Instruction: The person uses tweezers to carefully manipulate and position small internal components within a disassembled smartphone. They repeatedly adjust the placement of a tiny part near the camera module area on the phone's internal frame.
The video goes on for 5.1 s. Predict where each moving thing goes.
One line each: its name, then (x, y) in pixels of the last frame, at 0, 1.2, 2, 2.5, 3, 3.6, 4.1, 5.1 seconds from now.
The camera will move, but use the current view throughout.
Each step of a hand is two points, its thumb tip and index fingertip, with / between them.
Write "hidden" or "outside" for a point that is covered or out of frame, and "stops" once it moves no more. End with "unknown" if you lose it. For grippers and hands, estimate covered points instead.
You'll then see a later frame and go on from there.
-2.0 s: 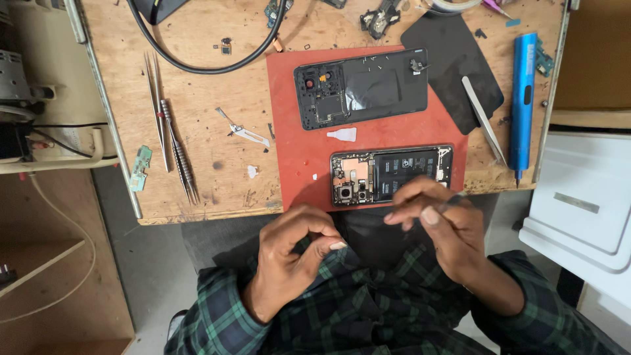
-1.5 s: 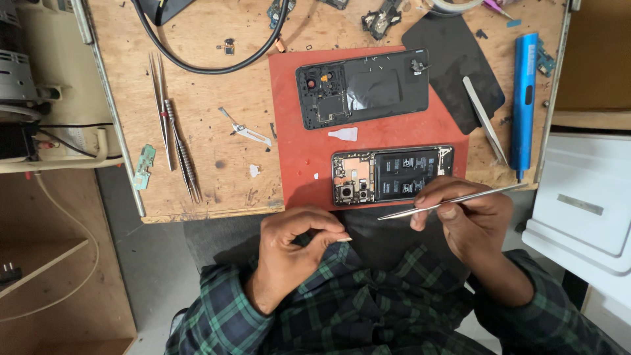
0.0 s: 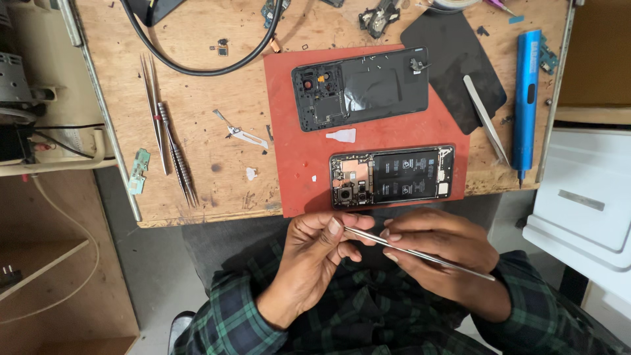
slim metal blade tool: (419, 253) (423, 216) (410, 216) (411, 216) (408, 215) (409, 211) (409, 215) (413, 207)
left hand: (335, 221)/(355, 221) (321, 212)/(321, 214) (336, 205)/(327, 218) stops
right hand: (386, 252)/(391, 236) (393, 214)/(392, 207) (383, 213)/(383, 204) (386, 214)/(385, 204) (384, 211)/(382, 202) (385, 210)/(378, 199) stops

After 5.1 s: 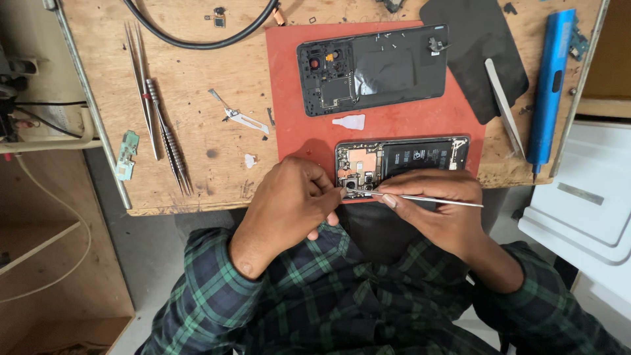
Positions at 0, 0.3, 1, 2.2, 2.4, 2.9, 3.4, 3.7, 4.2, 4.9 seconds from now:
slim metal blade tool: (418, 198) (418, 202) (417, 198) (417, 191) (421, 192) (418, 195) (424, 193) (414, 188) (385, 169) (432, 187)
left hand: (337, 194)/(329, 207) (338, 194)/(330, 209) (338, 194)/(330, 207) (336, 193)/(330, 207) (338, 192)/(331, 206) (338, 193)/(332, 206) (331, 196)/(326, 209) (378, 281)/(365, 271) unknown
right hand: (386, 198)/(381, 189) (387, 200)/(383, 189) (385, 198)/(380, 190) (385, 196)/(380, 187) (386, 193)/(381, 184) (386, 194)/(381, 186) (391, 195)/(386, 184) (380, 182)/(383, 173) (352, 166)/(353, 153) (395, 186)/(390, 177)

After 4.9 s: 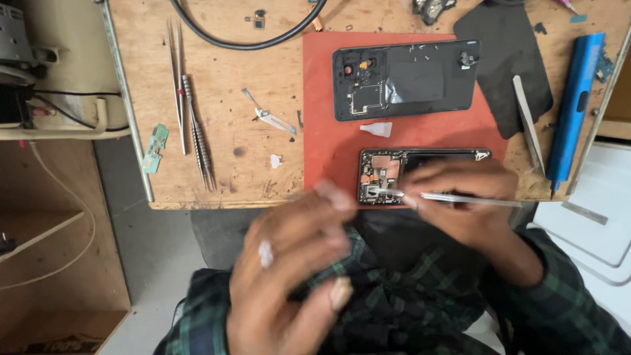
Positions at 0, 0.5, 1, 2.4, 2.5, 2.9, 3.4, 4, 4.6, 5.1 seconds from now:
slim metal blade tool: (449, 197) (433, 217) (435, 217) (402, 187) (401, 186) (401, 182) (440, 218) (433, 218) (430, 223) (434, 218)
left hand: (349, 264)/(337, 222) (339, 229)/(338, 198) (339, 227)/(347, 198) (338, 241)/(343, 212) (338, 240)/(343, 212) (333, 245)/(345, 213) (339, 241)/(348, 203) (341, 246)/(354, 205) stops
right hand: (410, 195)/(407, 186) (405, 212)/(407, 202) (406, 210)/(405, 203) (373, 179)/(376, 168) (370, 177)/(374, 167) (369, 173)/(373, 165) (413, 214)/(415, 206) (404, 213)/(408, 205) (401, 215)/(405, 206) (404, 210)/(409, 203)

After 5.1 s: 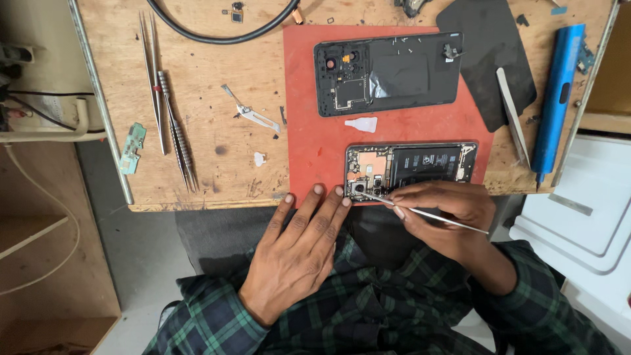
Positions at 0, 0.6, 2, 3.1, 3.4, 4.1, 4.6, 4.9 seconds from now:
slim metal blade tool: (423, 213) (422, 210) (383, 170) (419, 213) stops
flat silver tweezers: (513, 115) (513, 115) (513, 115) (459, 112) (439, 111) (256, 192) (262, 193) (219, 174)
left hand: (331, 244)/(343, 198) (332, 244)/(344, 197) (297, 237)/(314, 210) (488, 92)/(487, 80) (358, 91)/(399, 78) (239, 187)/(256, 181) (245, 198)/(254, 189) (235, 195)/(244, 192)
right hand: (394, 206)/(398, 199) (400, 206)/(398, 199) (358, 170)/(356, 156) (391, 209)/(390, 199) stops

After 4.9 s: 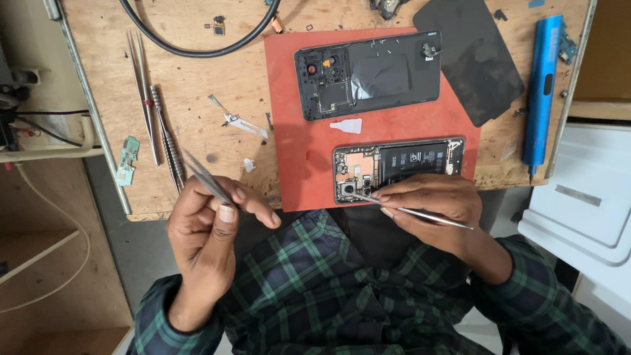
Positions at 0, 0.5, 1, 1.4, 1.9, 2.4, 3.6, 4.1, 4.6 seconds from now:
slim metal blade tool: (412, 212) (412, 213) (413, 212) (413, 211) (412, 210) (429, 216) (431, 220) (441, 210) (383, 158)
flat silver tweezers: (211, 181) (238, 180) (248, 202) (260, 196) (295, 192) (284, 192) (291, 196) stops
left hand: (228, 201)/(238, 198) (238, 196)/(249, 184) (250, 197)/(270, 194) (268, 195)/(281, 184) (293, 195)/(302, 177) (307, 206)/(311, 193) (308, 206)/(314, 197) (308, 207)/(317, 196) (314, 205)/(320, 197)
right hand: (389, 209)/(384, 199) (388, 211)/(384, 200) (391, 211)/(386, 201) (390, 209)/(386, 200) (390, 210)/(383, 199) (403, 219)/(404, 212) (404, 225)/(406, 217) (416, 215)/(414, 205) (362, 160)/(360, 151)

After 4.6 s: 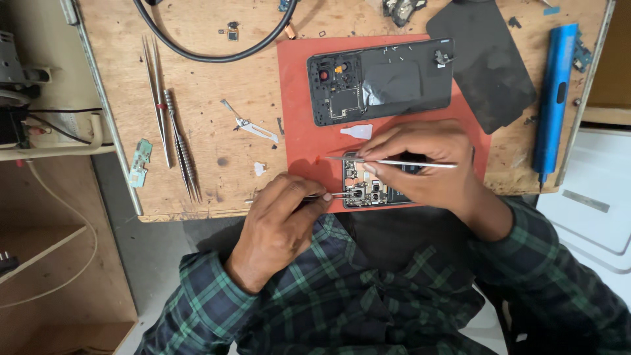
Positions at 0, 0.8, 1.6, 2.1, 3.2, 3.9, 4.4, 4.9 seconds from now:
slim metal blade tool: (392, 163) (443, 210) (421, 214) (421, 215) (420, 215) (422, 217) (422, 218) (427, 217)
right hand: (370, 164)/(369, 155) (415, 211)/(422, 204) (401, 213)/(406, 205) (401, 213)/(405, 206) (400, 214)/(404, 206) (402, 217)/(406, 208) (402, 217)/(407, 208) (405, 216)/(413, 209)

